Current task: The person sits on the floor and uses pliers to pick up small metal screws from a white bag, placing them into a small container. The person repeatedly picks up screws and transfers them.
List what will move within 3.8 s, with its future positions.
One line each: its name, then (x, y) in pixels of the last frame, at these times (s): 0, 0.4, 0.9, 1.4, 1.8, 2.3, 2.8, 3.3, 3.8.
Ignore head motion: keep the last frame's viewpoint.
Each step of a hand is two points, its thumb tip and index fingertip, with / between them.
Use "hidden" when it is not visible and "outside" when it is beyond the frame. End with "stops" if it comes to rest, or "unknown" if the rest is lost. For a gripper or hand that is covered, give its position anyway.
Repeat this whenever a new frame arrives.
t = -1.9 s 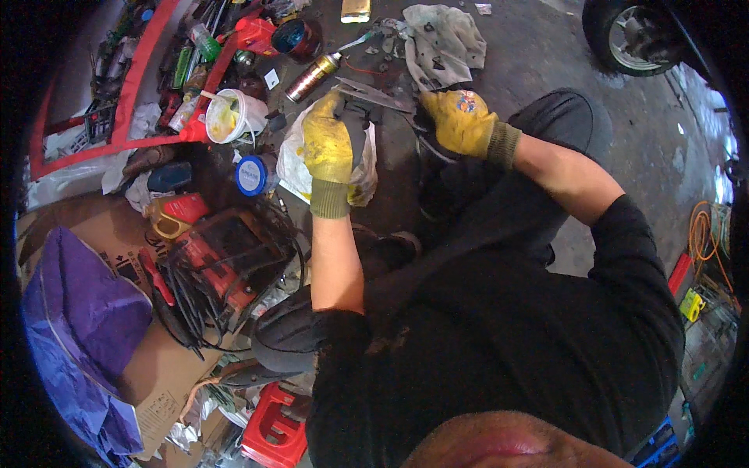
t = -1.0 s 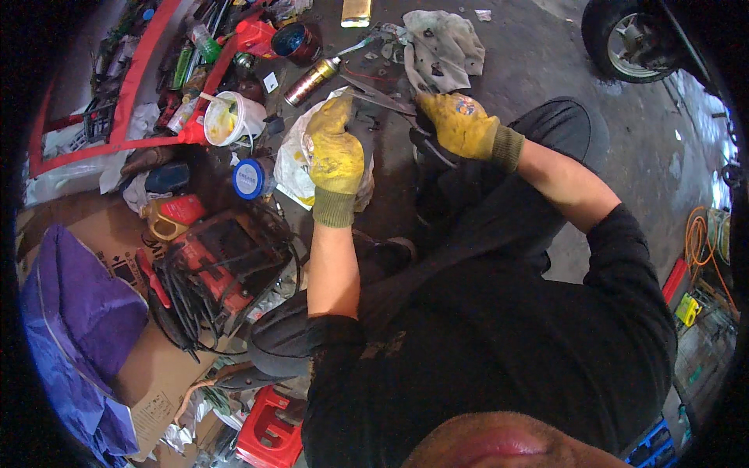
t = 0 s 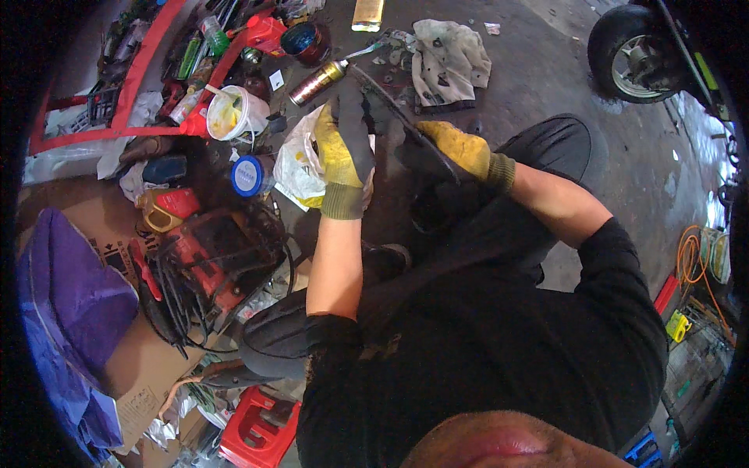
large metal scissors: (406, 122) (410, 119) (395, 129) (396, 134) (393, 135) (394, 134) (390, 140) (402, 121) (409, 118)
left hand: (349, 87)/(366, 90) (362, 97)/(373, 97) (336, 103)/(340, 92) (324, 96)/(351, 81) (333, 82)/(366, 76) (341, 88)/(358, 74) (332, 80)/(365, 63) (353, 110)/(356, 79) (364, 113)/(351, 88)
right hand: (412, 160)/(409, 133) (428, 136)/(422, 118) (417, 147)/(414, 126) (416, 157)/(415, 137) (406, 167)/(399, 145) (412, 160)/(407, 138) (410, 159)/(405, 144) (417, 148)/(410, 127) (429, 138)/(428, 123)

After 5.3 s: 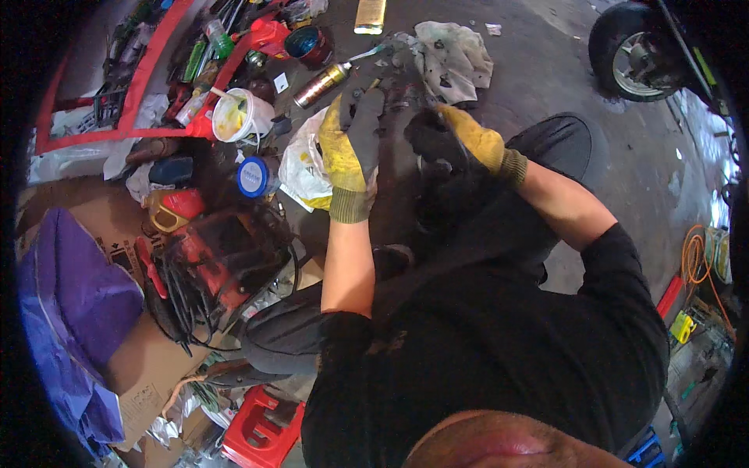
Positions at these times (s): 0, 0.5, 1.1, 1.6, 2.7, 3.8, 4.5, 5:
large metal scissors: (427, 105) (434, 58) (417, 95) (443, 75) (422, 127) (415, 138) (416, 137) (419, 151)
left hand: (376, 97)/(374, 81) (396, 132)/(390, 96) (403, 108)/(404, 106) (408, 119)/(425, 105) (349, 125)/(372, 102) (348, 141)/(368, 141) (345, 115)/(372, 105) (335, 134)/(362, 101)
right hand: (419, 124)/(412, 120) (419, 101)/(412, 88) (435, 101)/(416, 77) (438, 90)/(425, 62) (460, 149)/(447, 178) (442, 177)/(432, 173) (444, 185)/(447, 188) (459, 190)/(434, 168)

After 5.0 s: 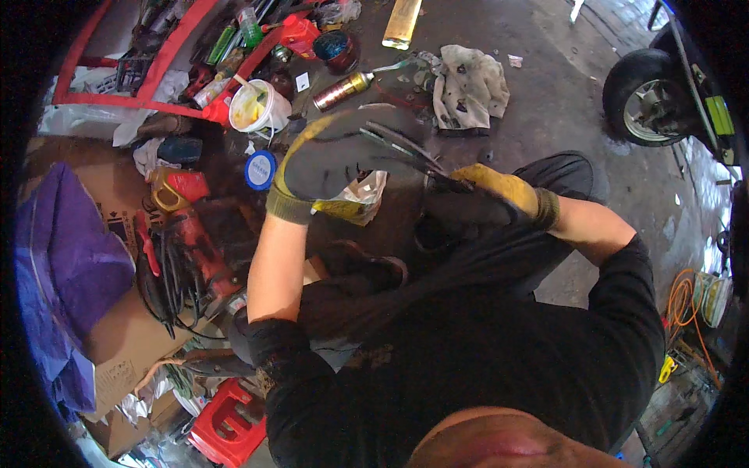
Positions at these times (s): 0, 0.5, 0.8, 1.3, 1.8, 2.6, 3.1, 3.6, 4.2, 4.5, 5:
large metal scissors: (433, 170) (447, 144) (447, 145) (440, 134) (443, 134) (443, 160) (430, 165) (435, 157) (457, 109) (479, 93) (466, 94)
left hand: (361, 141)/(391, 115) (352, 94)/(424, 81) (361, 98)/(419, 67) (397, 111)/(423, 122) (400, 123)/(408, 95) (399, 150)/(403, 127) (397, 162)/(404, 135) (392, 150)/(401, 126) (378, 123)/(400, 99) (351, 115)/(359, 102) (352, 149)/(359, 127)
right hand: (465, 212)/(445, 187) (464, 212)/(447, 206) (463, 196)/(449, 201) (452, 180)/(449, 207) (457, 197)/(446, 201) (461, 180)/(452, 218) (469, 209)/(447, 226) (459, 207)/(461, 219) (448, 174)/(450, 177) (472, 116)/(456, 145) (458, 164)/(439, 135)

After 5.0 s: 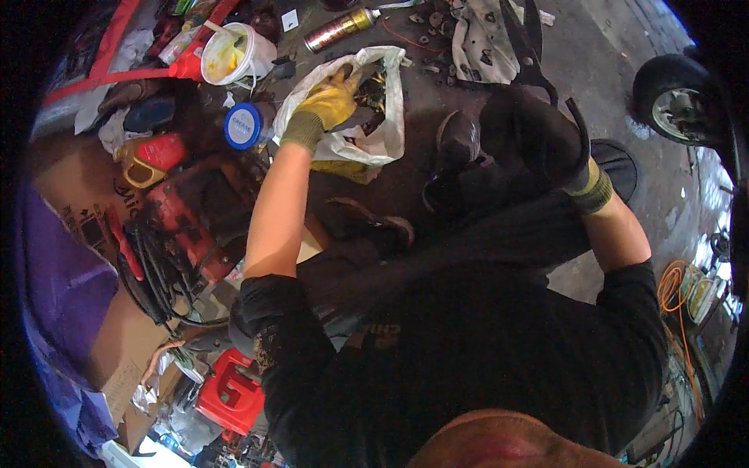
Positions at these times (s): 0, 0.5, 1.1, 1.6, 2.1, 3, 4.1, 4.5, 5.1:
large metal scissors: (529, 64) (527, 60) (498, 73) (472, 77) (463, 91) (477, 92) (464, 100) stops
small brass valve stem with black rubber: hidden hidden (335, 72) hidden hidden hidden hidden hidden (425, 78)
left hand: (353, 98)/(361, 72) (368, 76)/(356, 59) (363, 62)/(362, 54) (410, 83)/(410, 52) (436, 104)/(434, 88) (437, 73)/(433, 63) (420, 85)/(425, 70) (424, 86)/(430, 71) (429, 75)/(425, 64)
right hand: (507, 149)/(487, 108) (499, 134)/(497, 118) (500, 138)/(495, 108) (492, 95)/(490, 62) (484, 112)/(473, 77) (475, 123)/(477, 108) (464, 130)/(469, 121) (470, 149)/(459, 134) (461, 131)/(459, 119)

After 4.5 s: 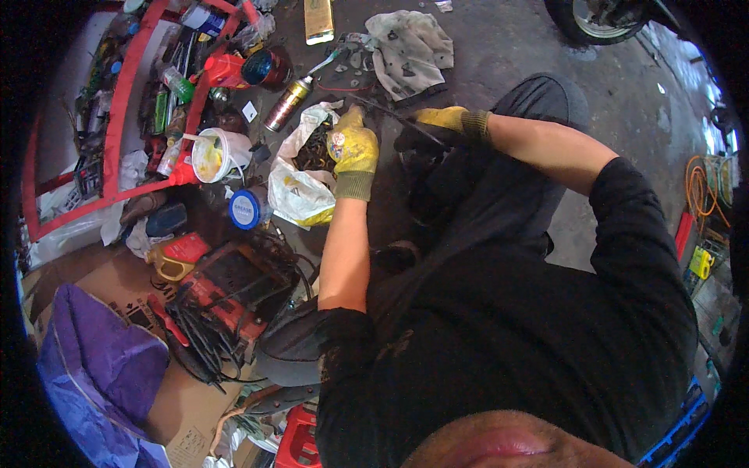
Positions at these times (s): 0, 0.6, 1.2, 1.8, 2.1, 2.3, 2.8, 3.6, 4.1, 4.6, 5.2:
large metal scissors: (400, 118) (399, 119) (374, 111) (377, 117) (377, 110) (376, 107) (382, 112) (385, 117) (380, 108) (386, 119) (385, 105)
small brass valve stem with black rubber: hidden (353, 116) hidden hidden hidden hidden hidden (320, 114) (314, 121) (326, 128) (320, 110)
left hand: (358, 123)/(358, 108) (354, 113)/(349, 105) (341, 124)/(338, 105) (334, 122)/(335, 110) (337, 118)/(335, 107) (331, 117)/(321, 107) (347, 120)/(333, 109) (332, 123)/(328, 108) (340, 128)/(337, 107) (329, 147)/(334, 118) (326, 127)/(335, 110)
right hand: (418, 155)/(406, 147) (405, 144)/(402, 135) (403, 116)/(394, 97) (406, 121)/(397, 104) (409, 116)/(397, 100) (391, 120)/(394, 104) (402, 125)/(391, 99) (390, 140)/(388, 116) (412, 116)/(395, 91) (409, 115)/(399, 95) (408, 117)/(397, 101)

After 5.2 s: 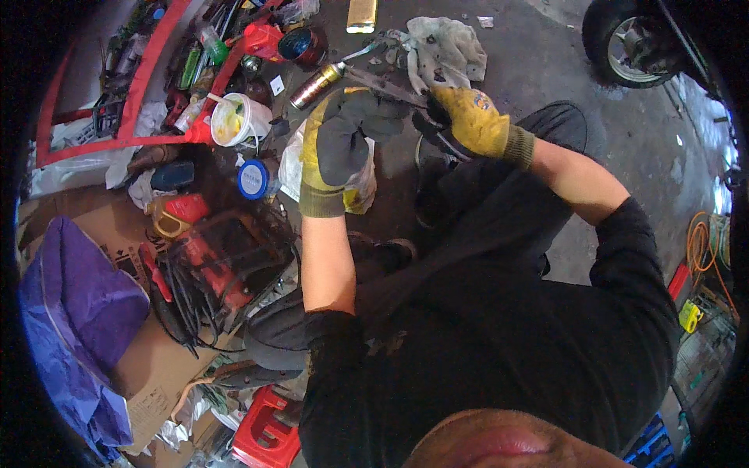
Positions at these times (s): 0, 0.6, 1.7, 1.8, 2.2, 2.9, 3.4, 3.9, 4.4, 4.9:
large metal scissors: (417, 101) (409, 114) (401, 122) (399, 123) (393, 118) (411, 105) (417, 107) (410, 121) (409, 101) (408, 98)
small brass valve stem with black rubber: (356, 90) hidden hidden hidden (351, 92) (350, 97) (320, 77) (327, 79) (344, 61) (345, 63)
left hand: (358, 107)/(370, 94) (351, 102)/(360, 89) (400, 101)/(372, 67) (391, 98)/(368, 67) (332, 82)/(362, 56) (349, 97)/(346, 71) (291, 84)/(315, 68) (306, 86)/(319, 70) (362, 88)/(369, 79) (360, 89)/(368, 80)
right hand: (436, 117)/(428, 100) (430, 124)/(424, 100) (418, 137)/(404, 118) (418, 137)/(404, 119) (423, 126)/(417, 103) (426, 118)/(415, 88) (450, 166)/(425, 148) (450, 181)/(441, 178) (434, 174)/(410, 154) (432, 151)/(419, 132)

